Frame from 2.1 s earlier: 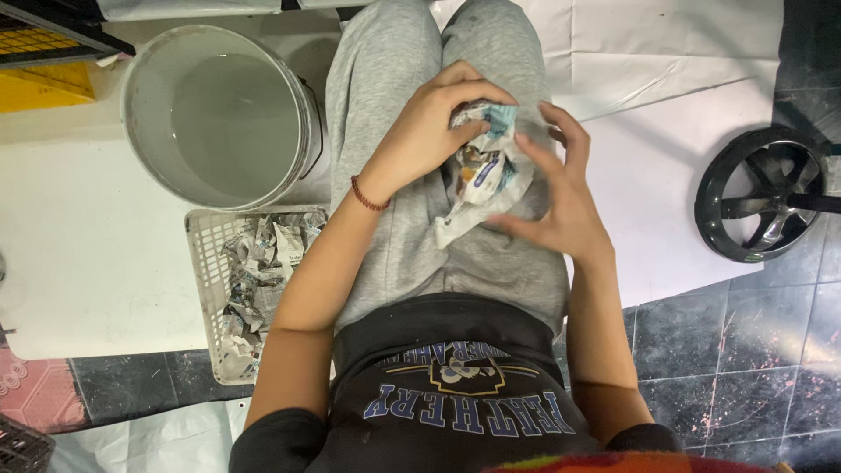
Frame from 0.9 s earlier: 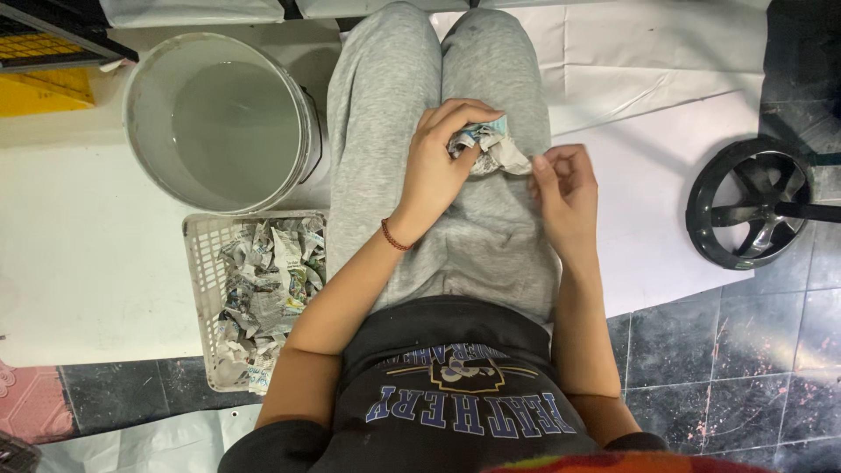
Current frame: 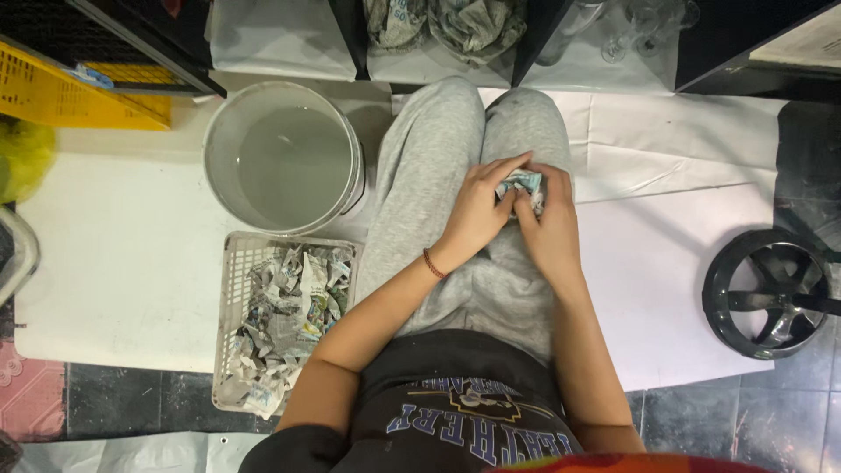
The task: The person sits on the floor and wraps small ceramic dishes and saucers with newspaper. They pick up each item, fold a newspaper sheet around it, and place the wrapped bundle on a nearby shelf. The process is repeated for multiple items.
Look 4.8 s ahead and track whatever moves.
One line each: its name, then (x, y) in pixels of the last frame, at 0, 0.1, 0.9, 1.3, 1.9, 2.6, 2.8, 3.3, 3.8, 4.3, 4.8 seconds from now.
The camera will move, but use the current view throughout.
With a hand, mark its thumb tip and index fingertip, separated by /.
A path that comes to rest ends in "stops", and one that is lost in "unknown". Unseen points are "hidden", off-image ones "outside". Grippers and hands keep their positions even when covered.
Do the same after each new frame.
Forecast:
small newspaper-wrapped dish with blue patch: (523, 189) (522, 189) (470, 83) (487, 47) (470, 56) (443, 57) (440, 49) (431, 40) (431, 40) hidden hidden
grey newspaper-wrapped bundle: (397, 21) (397, 21) (397, 21) (411, 16) (427, 13) (407, 3) (407, 3) (407, 3) hidden hidden hidden
left hand: (514, 193)/(529, 154) (512, 189)/(531, 153) (453, 75)/(446, 65) (427, 62)/(425, 19) (439, 38)/(435, 10) (420, 58)/(423, 26) (428, 61)/(422, 40) (434, 66)/(437, 52) (330, 181)/(325, 184) (361, 288)/(333, 270) (332, 293)/(291, 292)
right hand: (521, 192)/(534, 163) (521, 188)/(530, 161) (472, 79)/(473, 72) (484, 45)/(495, 35) (468, 52)/(473, 44) (444, 63)/(443, 54) (434, 64)/(442, 42) (442, 72)/(436, 45) (343, 155)/(360, 155) (315, 278)/(320, 265) (351, 250)/(355, 239)

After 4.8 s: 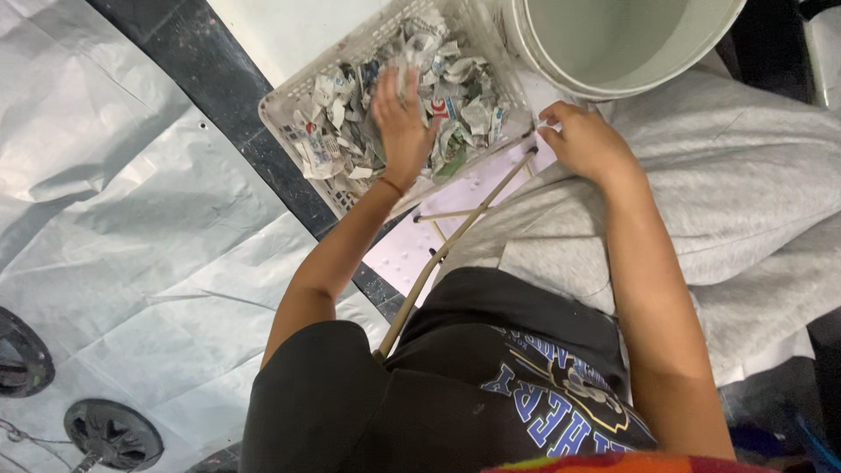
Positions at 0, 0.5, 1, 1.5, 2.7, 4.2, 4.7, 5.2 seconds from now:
green-printed newspaper sheet: (449, 142) (451, 141) (474, 148) (573, 160) (762, 178) outside outside outside
left hand: (436, 120)/(417, 75) (428, 122)/(435, 111) (445, 130)/(447, 100) (496, 117)/(483, 64) (735, 73)/(780, 82) outside outside outside
right hand: (543, 131)/(547, 120) (549, 127)/(553, 113) (491, 178)/(576, 63) (640, 134)/(652, 121) (731, 233)/(747, 201) unknown

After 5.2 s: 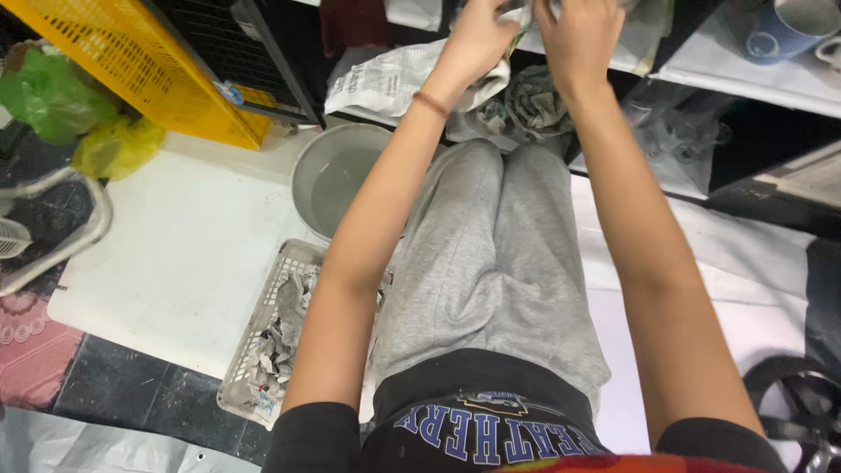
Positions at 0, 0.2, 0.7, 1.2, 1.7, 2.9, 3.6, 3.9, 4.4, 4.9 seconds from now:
green-printed newspaper sheet: (414, 76) (416, 129) (460, 225) (502, 226) (478, 247) (468, 269) (456, 261) (478, 258) (485, 261) (490, 260)
small pale saucer with dark rim: hidden (560, 53) (499, 249) (506, 257) (497, 263) (493, 262) (476, 265) hidden hidden hidden
left hand: (514, 14)/outside (519, 142)/(544, 111) (534, 318)/(537, 315) (476, 230)/(472, 208) (458, 195)/(444, 188) (487, 304)/(493, 256) (411, 256)/(420, 254) (451, 275)/(462, 273) (503, 311)/(493, 257) (491, 318)/(491, 262)

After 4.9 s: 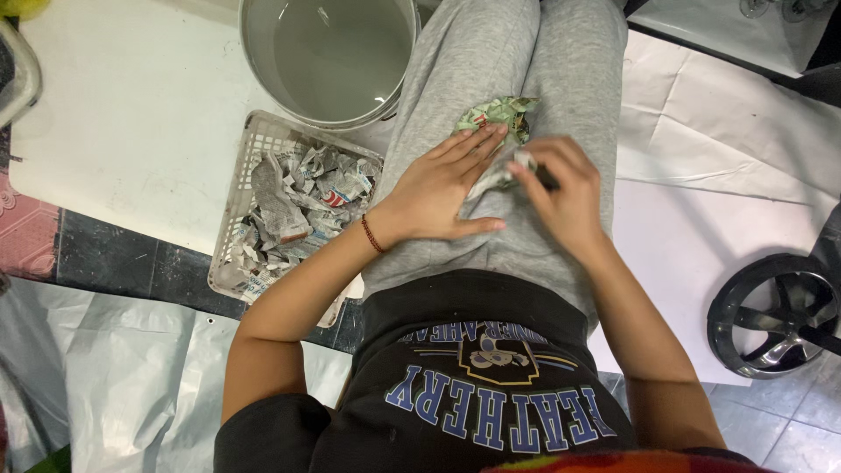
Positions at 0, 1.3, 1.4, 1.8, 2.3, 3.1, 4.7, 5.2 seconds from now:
left hand: (494, 215)/(498, 144) (490, 166)/(493, 145) (492, 167)/(494, 143) (468, 190)/(471, 156) (491, 157)/(462, 134) (496, 100)/(487, 90) unknown
right hand: (511, 170)/(518, 162) (524, 135)/(504, 119) (509, 146)/(504, 118) (506, 140)/(495, 126) (500, 143)/(495, 120) (512, 103)/(519, 103) unknown

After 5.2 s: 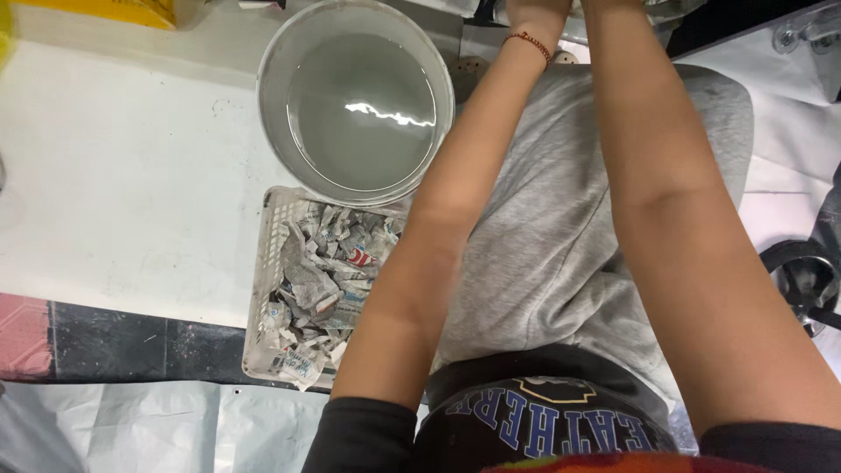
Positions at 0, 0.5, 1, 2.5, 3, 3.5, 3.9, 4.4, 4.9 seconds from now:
newspaper sheet with red headline and yellow-green panels: hidden hidden hidden (353, 246) (323, 264) (307, 298) (348, 302) (434, 258) (511, 233)

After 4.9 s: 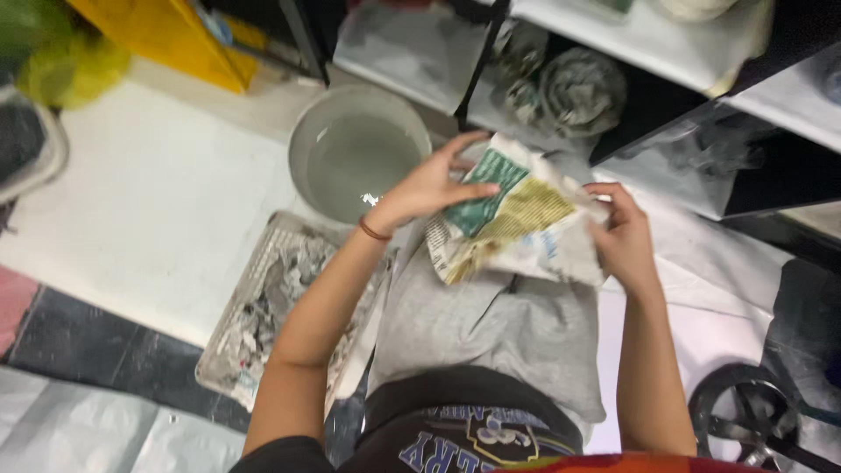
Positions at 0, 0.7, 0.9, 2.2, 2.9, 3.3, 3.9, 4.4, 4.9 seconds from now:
newspaper sheet with red headline and yellow-green panels: (519, 217) (559, 114) (586, 46) (567, 48) (548, 81) (531, 110) (493, 212) (499, 223) (538, 207)
small white saucer: hidden outside outside hidden hidden outside (495, 188) (504, 241) (514, 226)
left hand: (493, 192)/(488, 133) (556, 26)/(542, 14) outside outside unknown
right hand: (578, 217)/(586, 189) (596, 144)/(631, 82) (649, 117)/(678, 50) unknown

